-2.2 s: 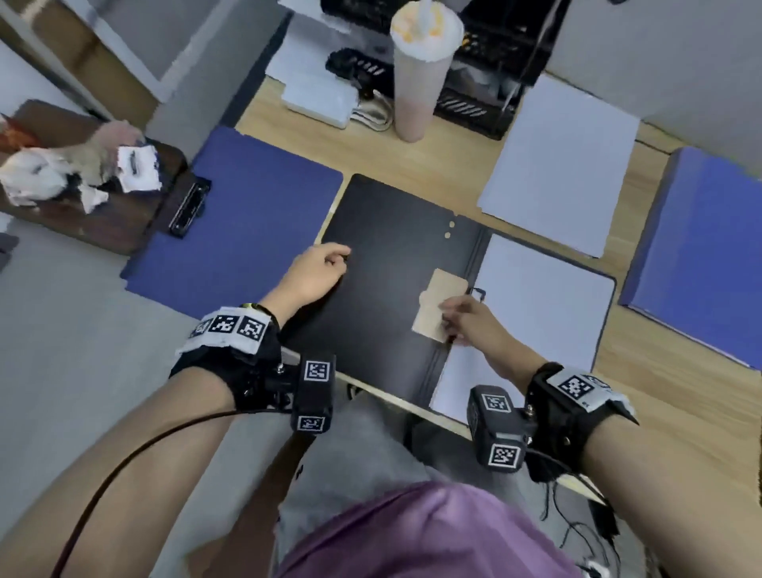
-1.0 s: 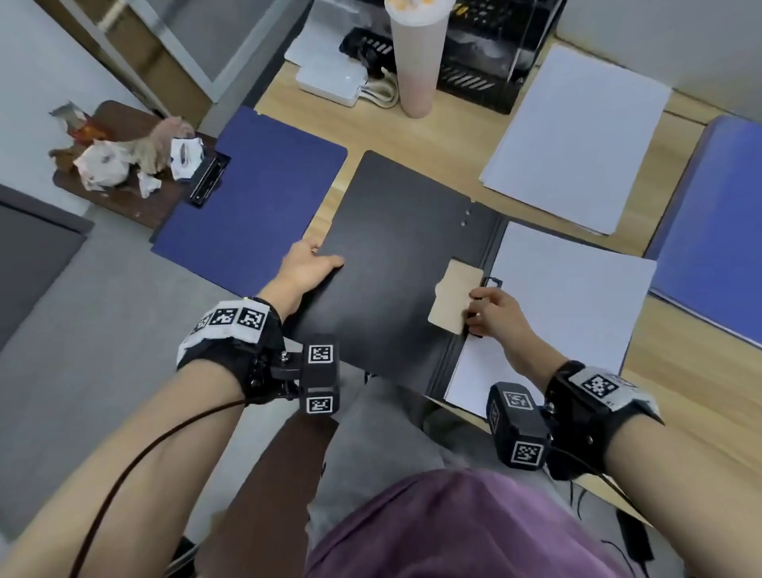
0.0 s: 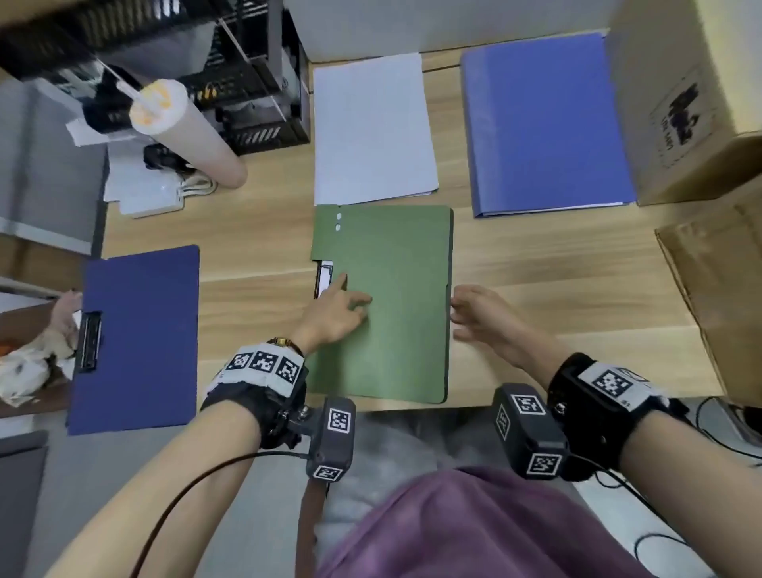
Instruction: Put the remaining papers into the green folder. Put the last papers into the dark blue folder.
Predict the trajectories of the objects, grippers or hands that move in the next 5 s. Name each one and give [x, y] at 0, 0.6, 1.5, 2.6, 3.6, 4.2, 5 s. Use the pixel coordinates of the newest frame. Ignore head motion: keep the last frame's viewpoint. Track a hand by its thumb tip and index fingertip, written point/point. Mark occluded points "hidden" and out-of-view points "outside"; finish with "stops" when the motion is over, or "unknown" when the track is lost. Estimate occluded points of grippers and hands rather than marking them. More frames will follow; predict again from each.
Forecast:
green clip folder: [386, 303] [367, 311] [324, 213] [534, 137] [540, 131] stops
dark blue clip folder: [137, 340] [137, 340] [137, 340] [137, 340] [137, 340] [151, 337] [236, 325]
left hand: [358, 308]/[368, 295] [304, 325]/[301, 308] [239, 226]/[239, 215] [470, 164]/[471, 151] [440, 216]/[442, 210] [159, 387]/[146, 361] [196, 365]/[178, 337]
right hand: [448, 301]/[450, 298] [418, 338]/[417, 325] [388, 282]/[384, 280] [582, 221]/[562, 226] [468, 257]/[462, 260] [220, 326]/[209, 333] [272, 351]/[259, 341]

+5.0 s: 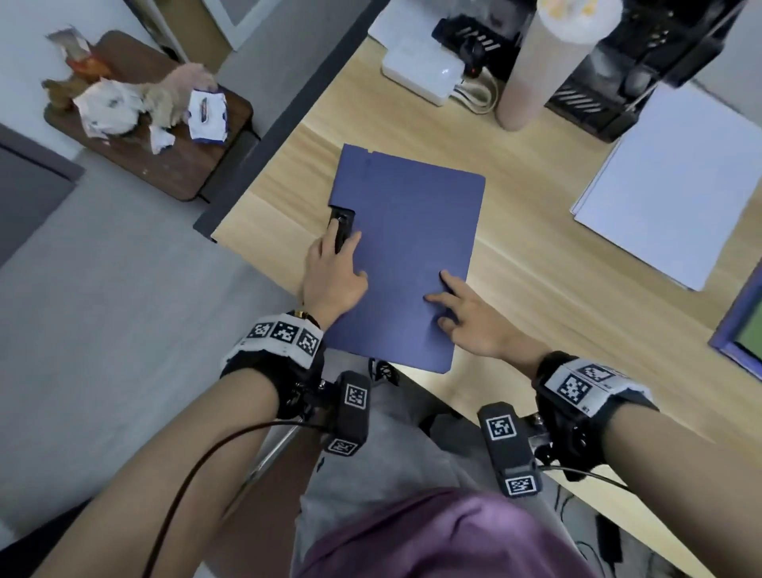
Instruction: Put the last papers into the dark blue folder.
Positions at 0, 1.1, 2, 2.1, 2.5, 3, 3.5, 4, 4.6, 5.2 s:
dark blue clip folder: [402, 256] [591, 376] [580, 371] [588, 365] [513, 306] [481, 299] [487, 302] [486, 308] [489, 315] [489, 315]
left hand: [358, 271]/[354, 230] [596, 368]/[598, 327] [558, 313]/[552, 326] [609, 307]/[577, 310] [576, 185]/[564, 205] [445, 282]/[451, 225] [469, 262]/[484, 235] [569, 192]/[567, 187] [607, 192]/[588, 180] [644, 184]/[627, 166]
right hand: [442, 317]/[427, 294] [690, 465]/[680, 437] [695, 420]/[685, 412] [703, 397]/[711, 409] [578, 251]/[548, 244] [567, 385]/[560, 364] [597, 376]/[583, 364] [670, 317]/[661, 308] [692, 248]/[696, 247] [683, 247]/[696, 242]

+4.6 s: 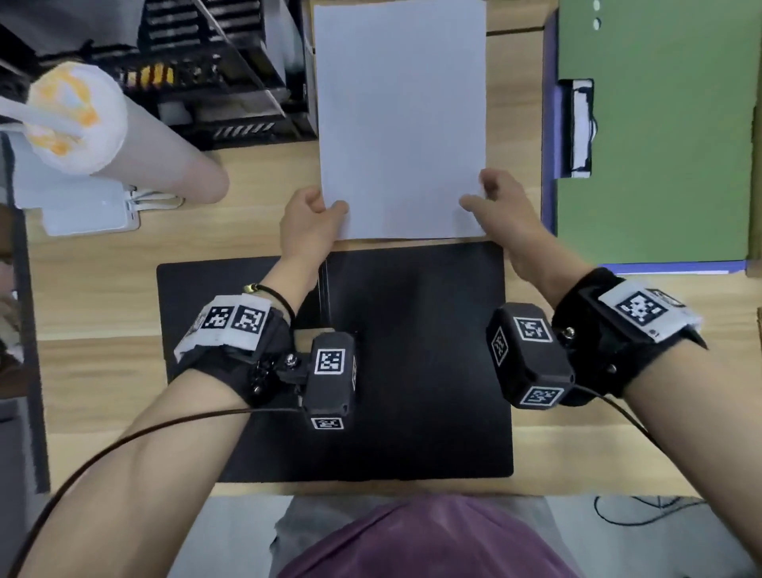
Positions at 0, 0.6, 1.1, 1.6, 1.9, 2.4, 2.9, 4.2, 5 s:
dark blue clip folder: [357, 364] [357, 364] [357, 364] [357, 364] [357, 364] [357, 364] [357, 364] [328, 360] [327, 362]
stack of white papers: [402, 119] [407, 121] [389, 139] [374, 334] [415, 175] [389, 374] [407, 374] [458, 418] [422, 411]
left hand: [345, 203]/[330, 190] [364, 178]/[350, 154] [343, 197]/[341, 149] [298, 373]/[303, 332] [218, 354]/[187, 290] [288, 371]/[300, 342] [311, 386]/[335, 356] [355, 365]/[344, 366] [341, 367]/[336, 382]
right hand: [464, 195]/[479, 178] [458, 198]/[479, 169] [472, 224]/[488, 206] [446, 375]/[433, 344] [500, 370]/[488, 315] [504, 382]/[489, 351] [470, 381]/[464, 341] [501, 387]/[512, 413] [464, 379]/[443, 362]

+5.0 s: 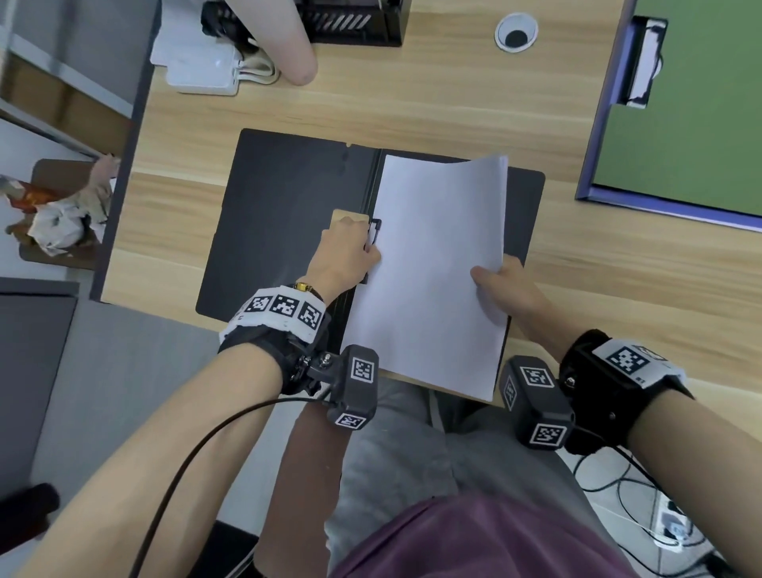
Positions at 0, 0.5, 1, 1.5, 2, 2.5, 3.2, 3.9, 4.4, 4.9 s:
dark blue clip folder: [355, 250] [356, 248] [352, 248] [343, 251] [301, 248] [320, 223] [401, 250] [381, 248] [413, 120] [610, 94]
stack of white papers: [431, 274] [428, 271] [422, 267] [381, 277] [381, 277] [381, 277] hidden hidden hidden hidden
left hand: [367, 242]/[360, 253] [365, 244]/[355, 254] [378, 245]/[365, 248] [236, 252]/[226, 224] [187, 210]/[189, 194] [290, 171]/[320, 170] [339, 238]/[345, 246] [331, 194]/[338, 194] [320, 52]/[330, 58] [521, 82]/[534, 59]
right hand: [477, 270]/[461, 257] [475, 270]/[464, 255] [507, 241]/[506, 242] [376, 244]/[380, 228] [330, 231]/[340, 222] [322, 121]/[295, 163] [475, 261]/[476, 256] [450, 264]/[439, 275] [496, 210]/[475, 206] [682, 199]/[663, 193]

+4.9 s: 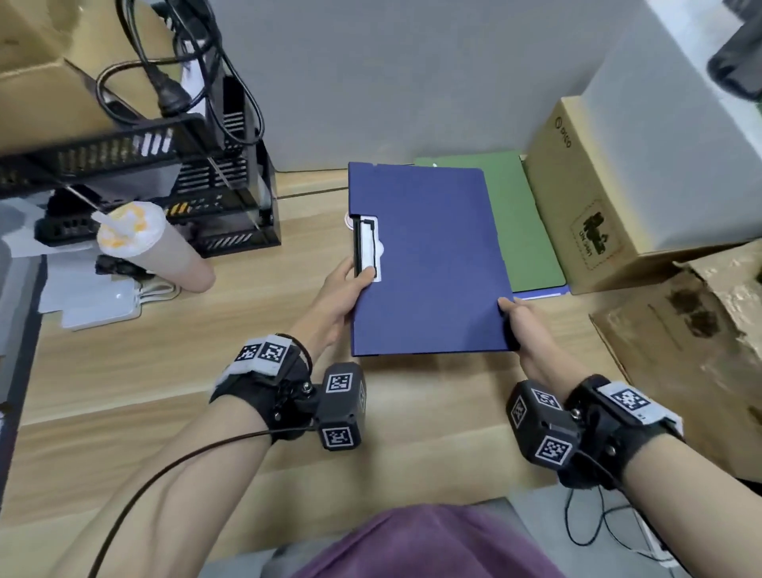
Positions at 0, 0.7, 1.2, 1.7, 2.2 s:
dark blue clip folder: [429, 259] [481, 233] [487, 222] [495, 215] [493, 213]
left hand: [374, 268]/[376, 251] [436, 248]/[442, 234] [439, 238]/[429, 239] [440, 270]/[435, 252] [443, 257]/[444, 248]
right hand: [498, 303]/[487, 302] [548, 274]/[543, 266] [539, 275]/[544, 268] [512, 295]/[505, 291] [513, 290]/[499, 291]

